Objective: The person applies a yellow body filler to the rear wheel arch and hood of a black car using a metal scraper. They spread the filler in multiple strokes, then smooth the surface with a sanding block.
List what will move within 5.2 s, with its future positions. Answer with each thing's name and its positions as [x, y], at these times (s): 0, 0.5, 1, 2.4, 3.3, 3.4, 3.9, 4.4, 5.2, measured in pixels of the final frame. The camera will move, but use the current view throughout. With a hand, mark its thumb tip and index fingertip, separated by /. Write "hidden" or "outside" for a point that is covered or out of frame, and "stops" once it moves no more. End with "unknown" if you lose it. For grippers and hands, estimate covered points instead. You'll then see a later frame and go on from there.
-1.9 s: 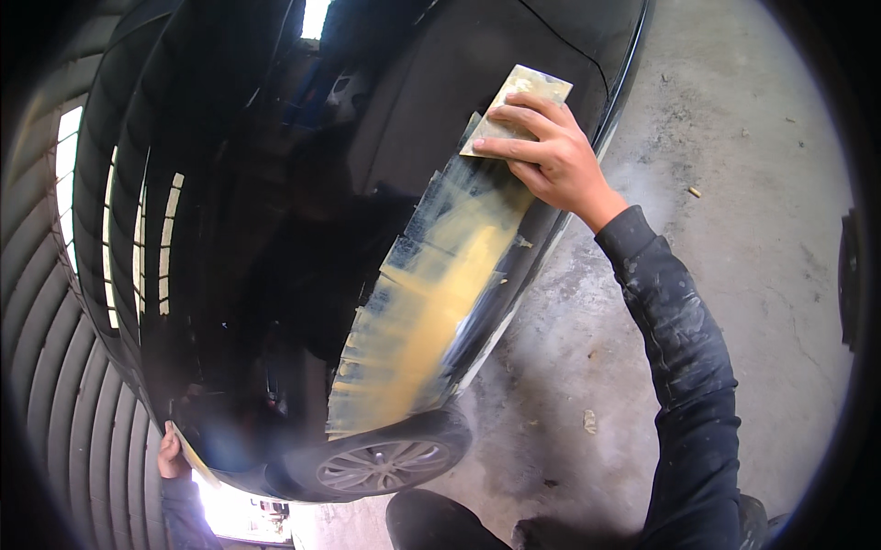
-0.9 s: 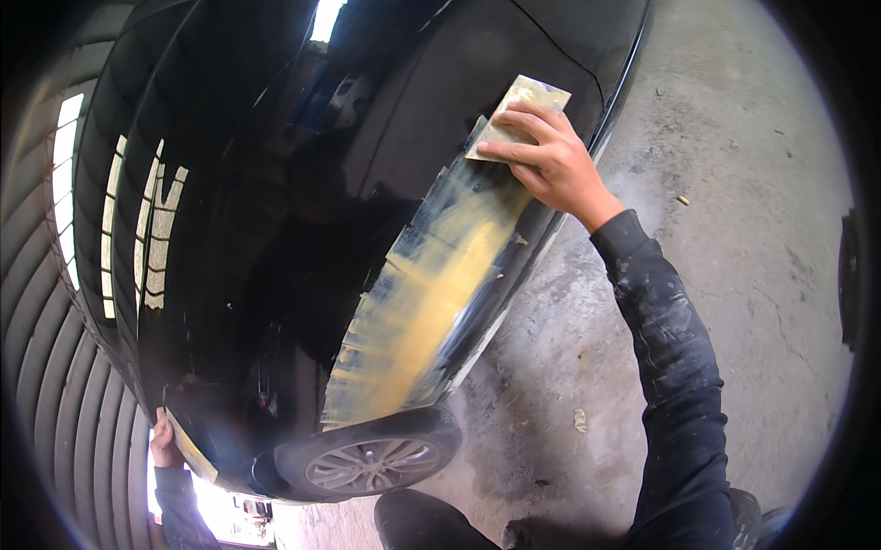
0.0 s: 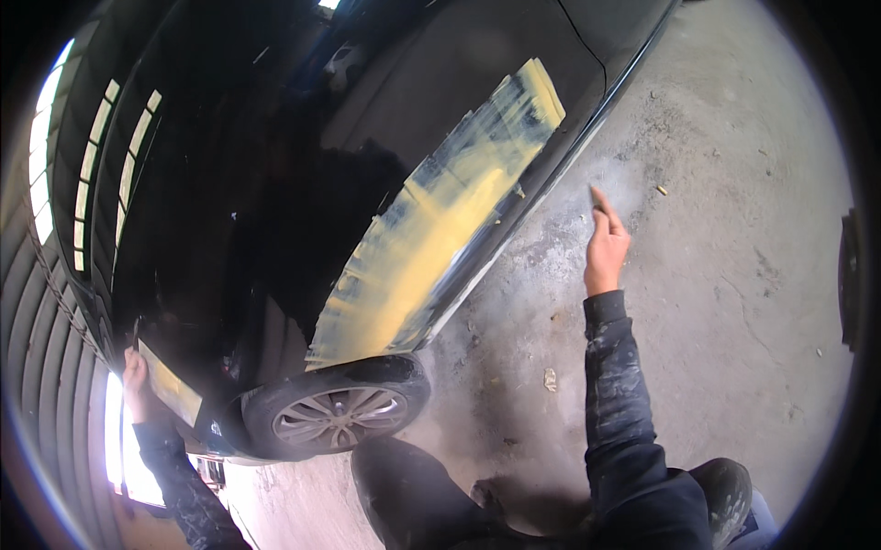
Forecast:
small metal filler scraper: [599, 209] [463, 325] [452, 315] [500, 310] [501, 272] [513, 282] [499, 259] [489, 253] [536, 243]
wide metal plate with yellow filler: [169, 385] [186, 365] [195, 355] [190, 351] [191, 353] [192, 352] [191, 352] [188, 351] [197, 353]
left hand: [140, 363]/[145, 348] [149, 350]/[151, 343] [157, 341]/[157, 341] [154, 339]/[155, 333] [156, 339]/[158, 339] stops
right hand: [594, 212]/[589, 192] [483, 309]/[480, 304] [461, 293]/[461, 287] [509, 289]/[504, 281] [508, 254]/[506, 247] [520, 258]/[518, 252] [503, 258]/[510, 248] [491, 249]/[493, 233] [545, 221]/[544, 220]

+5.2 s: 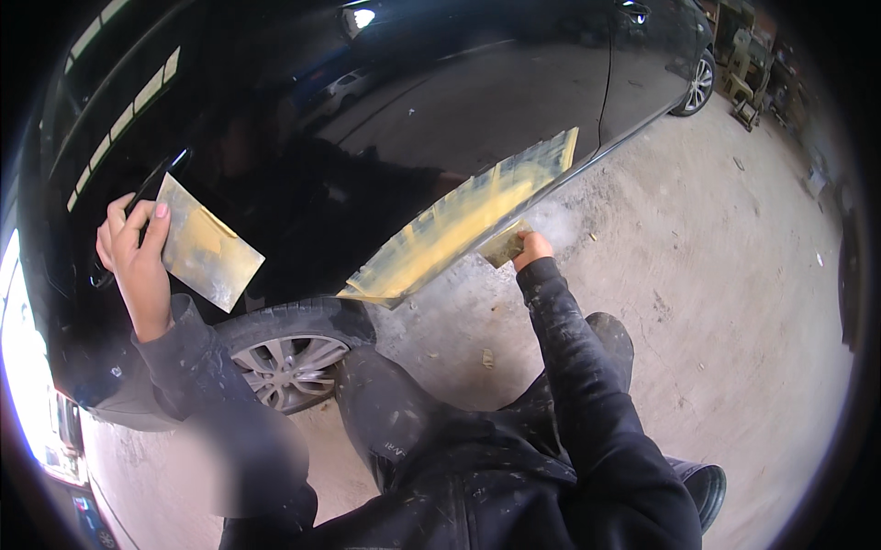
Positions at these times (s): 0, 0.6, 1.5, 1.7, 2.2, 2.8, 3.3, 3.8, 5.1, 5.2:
small metal filler scraper: [505, 245] [516, 229] [531, 232] [516, 242] [521, 227] [526, 231] [532, 239] [528, 238] [578, 235] [582, 234]
wide metal plate with yellow filler: [208, 243] [210, 241] [210, 240] [211, 239] [210, 239] [208, 244] [207, 241] [208, 238] [190, 253] [191, 247]
right hand: [519, 231]/[515, 230] [524, 235]/[527, 228] [542, 231]/[541, 223] [521, 232]/[522, 226] [530, 227]/[532, 217] [540, 217]/[538, 216] [541, 225]/[539, 221] [544, 227]/[539, 222] [568, 242]/[562, 224] [571, 242]/[565, 224]

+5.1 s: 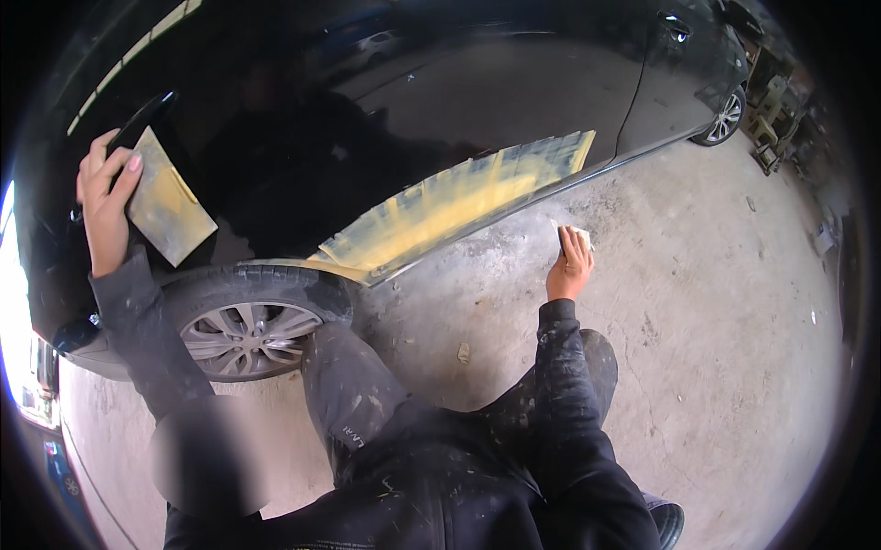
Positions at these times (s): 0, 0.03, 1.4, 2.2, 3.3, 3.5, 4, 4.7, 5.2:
small metal filler scraper: [577, 241] [581, 240] [579, 426] [805, 347] hidden hidden hidden hidden hidden
wide metal plate with yellow filler: [168, 199] [169, 193] [176, 276] [703, 144] hidden hidden hidden hidden hidden
left hand: [131, 156]/[125, 151] [133, 155]/[128, 150] [153, 241]/[146, 249] [665, 87]/[655, 110] unknown
right hand: [565, 247]/[562, 227] [568, 247]/[565, 227] [595, 432]/[587, 426] [813, 342]/[808, 333] unknown

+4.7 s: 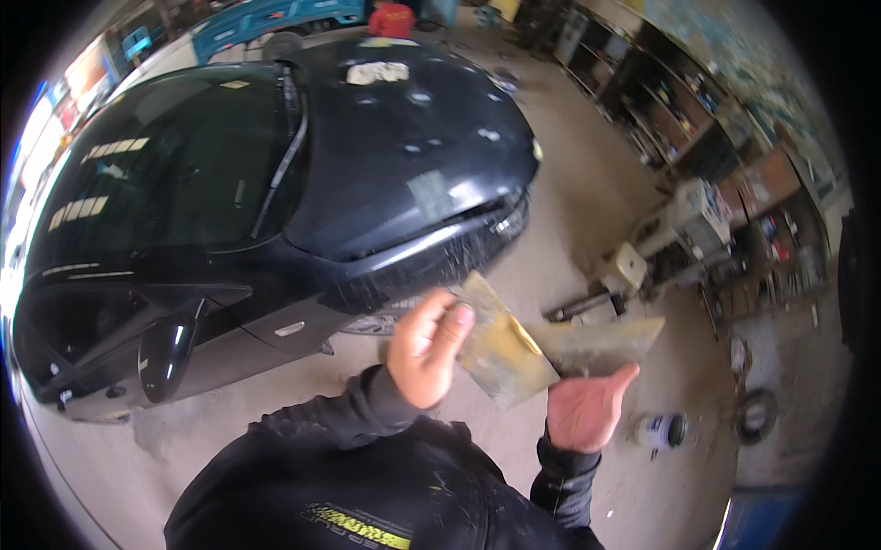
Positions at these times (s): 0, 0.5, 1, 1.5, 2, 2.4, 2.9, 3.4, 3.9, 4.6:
small metal filler scraper: [600, 346] [570, 241] [488, 162] [479, 133] [471, 129] [425, 101] [387, 90] [304, 15] [371, 126] [354, 121]
wide metal plate with yellow filler: [501, 345] [494, 233] [457, 180] [474, 139] [397, 142] [349, 187] [327, 208] [319, 209] [318, 206] [351, 134]
stained white cloth: [377, 73] [377, 73] [377, 73] [377, 73] [377, 73] [377, 73] [372, 81] [282, 36] [216, 159] [216, 159]
left hand: [471, 311]/[466, 326] [499, 183]/[498, 210] [447, 153]/[450, 169] [443, 118]/[454, 132] [357, 137]/[367, 136] [316, 184]/[326, 183] [295, 209]/[305, 208] [288, 210]/[297, 208] [287, 209]/[295, 203] [321, 137]/[327, 135]
right hand: [633, 375]/[613, 335] [591, 230]/[576, 225] [494, 171]/[489, 167] [487, 132]/[476, 135] [480, 123]/[466, 112] [423, 89]/[411, 79] [378, 83]/[372, 85] [298, 8]/[278, 9] [373, 114]/[362, 109] [404, 94]/[392, 99]

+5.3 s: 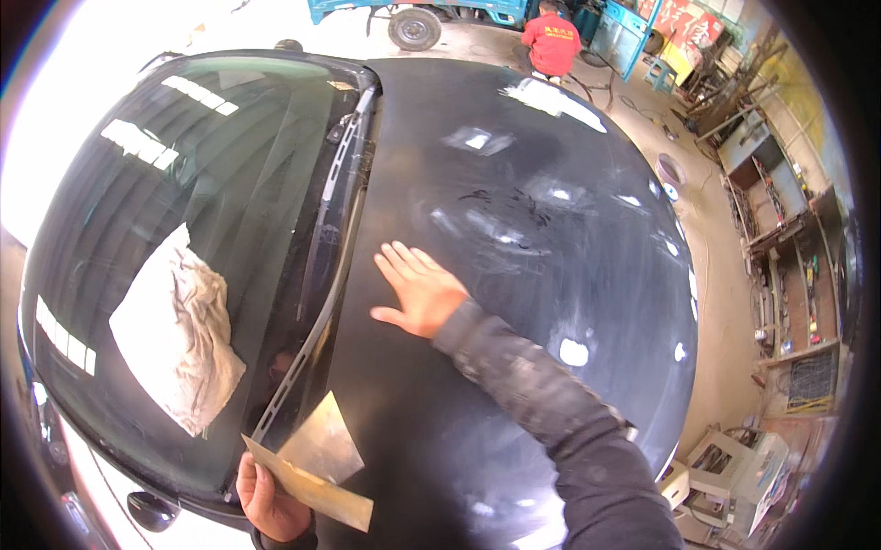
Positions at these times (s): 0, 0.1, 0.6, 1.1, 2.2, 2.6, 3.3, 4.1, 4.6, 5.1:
small metal filler scraper: [322, 444] [315, 457] [307, 437] outside outside hidden outside [498, 307] [495, 295] [484, 346]
wide metal plate with yellow filler: [310, 487] [301, 498] [297, 484] outside hidden hidden [218, 527] [346, 518] stops
left hand: [253, 470]/[258, 448] [250, 482]/[254, 461] [244, 465]/[251, 452] outside unknown
right hand: [377, 313]/[385, 256] [470, 269]/[480, 235] [342, 332]/[356, 273] [358, 540]/[368, 527] outside unknown

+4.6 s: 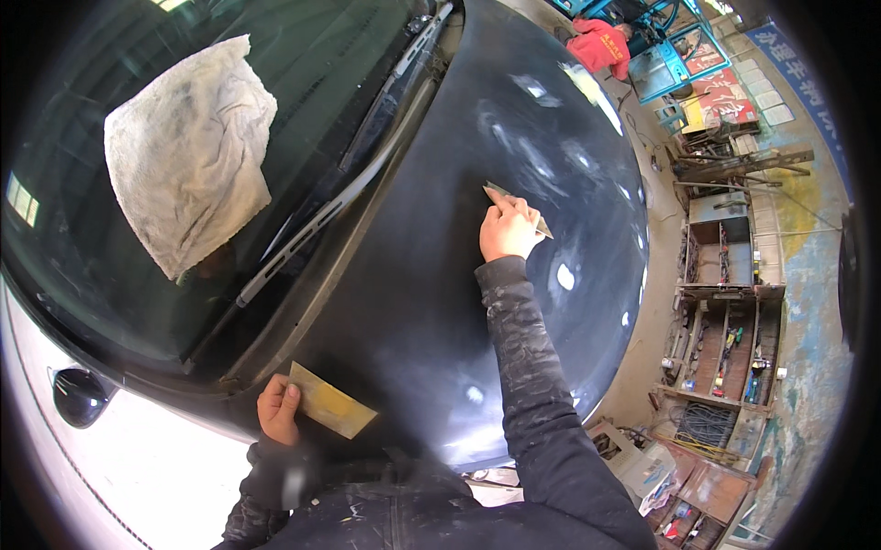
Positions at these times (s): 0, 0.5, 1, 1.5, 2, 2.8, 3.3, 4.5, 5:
small metal filler scraper: [519, 210] [505, 246] [528, 209] [510, 259] [592, 279] [556, 305] [585, 259] [497, 380] [482, 406]
wide metal plate with yellow filler: [330, 401] [330, 399] [332, 398] [333, 392] [327, 391] [324, 387] [322, 387] [335, 369] [337, 369]
left hand: [292, 385]/[298, 394] [293, 383]/[300, 389] [296, 383]/[301, 390] [297, 374]/[304, 378] [292, 370]/[297, 378] [291, 366]/[298, 371] [290, 365]/[293, 371] [302, 345]/[308, 351] [308, 345]/[312, 350]
right hand: [498, 208]/[490, 192] [485, 247]/[472, 230] [513, 206]/[504, 193] [493, 259]/[484, 248] [582, 273]/[576, 260] [538, 305]/[536, 292] [570, 256]/[568, 245] [477, 382]/[476, 367] [462, 409]/[461, 397]

